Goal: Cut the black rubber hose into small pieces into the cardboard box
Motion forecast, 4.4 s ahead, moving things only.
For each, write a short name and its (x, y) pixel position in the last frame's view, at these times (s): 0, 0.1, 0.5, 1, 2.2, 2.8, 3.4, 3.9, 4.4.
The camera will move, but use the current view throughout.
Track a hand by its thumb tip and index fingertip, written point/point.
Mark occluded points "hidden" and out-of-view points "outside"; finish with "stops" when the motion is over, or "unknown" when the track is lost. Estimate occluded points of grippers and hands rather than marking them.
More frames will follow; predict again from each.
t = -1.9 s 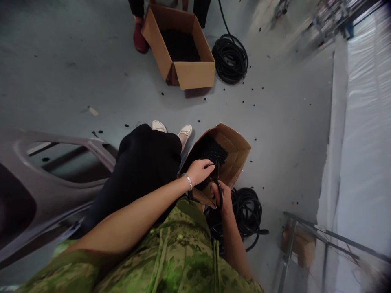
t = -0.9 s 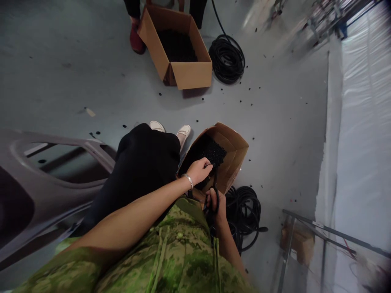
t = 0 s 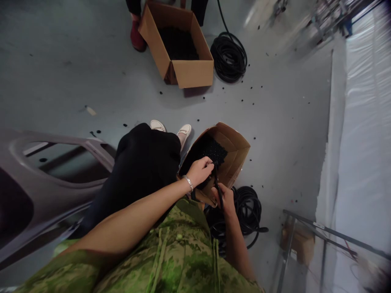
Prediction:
right hand: (212, 188)/(213, 193) (213, 188)/(215, 194) (213, 189)/(215, 195) (212, 191)/(216, 200) (211, 188)/(211, 194) (211, 181)/(210, 187) (211, 180)/(209, 183) (209, 184)/(209, 196) unknown

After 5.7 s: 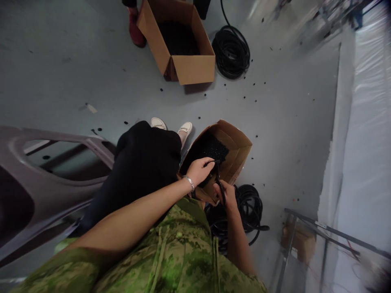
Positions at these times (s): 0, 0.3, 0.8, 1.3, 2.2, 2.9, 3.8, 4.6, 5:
left hand: (213, 162)/(217, 162) (213, 163)/(216, 164) (213, 163)/(215, 165) (214, 165)/(216, 167) (213, 168)/(213, 171) (219, 165)/(217, 169) (217, 161)/(215, 162) (219, 164)/(218, 167) (219, 165)/(218, 169)
right hand: (214, 184)/(213, 188) (212, 184)/(215, 194) (212, 185)/(210, 188) (213, 179)/(210, 179) (209, 185)/(210, 196) (214, 183)/(208, 188) (223, 180)/(211, 170) (216, 181)/(215, 170) (217, 182)/(215, 170)

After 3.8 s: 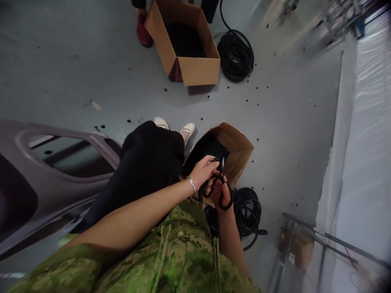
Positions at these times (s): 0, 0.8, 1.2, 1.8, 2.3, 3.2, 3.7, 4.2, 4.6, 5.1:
black-handled scissors: (221, 179) (224, 181) (224, 181) (221, 183) (220, 184) (217, 186) (217, 185) (218, 185) (218, 186) (231, 177)
left hand: (220, 163)/(218, 164) (222, 166)/(220, 169) (221, 167)/(220, 171) (221, 168)/(218, 172) (219, 171)/(218, 172) (216, 173)/(217, 175) (215, 171)/(215, 174) (216, 173)/(217, 174) (215, 167)/(215, 169) (212, 158)/(212, 162)
right hand: (225, 182)/(213, 172) (218, 183)/(217, 172) (219, 184)/(217, 172) (216, 186)/(214, 180) unknown

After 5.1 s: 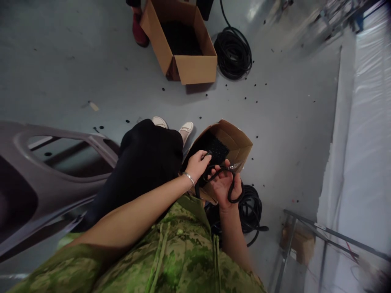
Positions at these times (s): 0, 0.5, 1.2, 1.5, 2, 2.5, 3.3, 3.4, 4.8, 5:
black-handled scissors: (230, 173) (228, 165) (228, 164) (229, 164) (227, 165) (221, 167) (220, 168) (219, 168) (206, 156) (201, 146)
black rubber hose: (203, 158) (206, 158) (205, 157) (205, 157) (205, 158) (202, 181) (202, 183) (202, 182) (197, 170) (194, 177)
left hand: (210, 155)/(210, 159) (216, 159)/(216, 158) (213, 157)/(210, 163) (214, 157)/(212, 163) (215, 157)/(212, 162) (223, 167)/(222, 164) (222, 172)/(222, 163) (222, 173)/(223, 163) (210, 152)/(207, 148) (207, 146)/(203, 141)
right hand: (237, 170)/(225, 161) (233, 160)/(225, 151) (234, 159)/(225, 151) (233, 159)/(225, 151) (230, 161)/(222, 152) (218, 170)/(222, 159) (219, 172)/(221, 162) (218, 173)/(221, 162) unknown

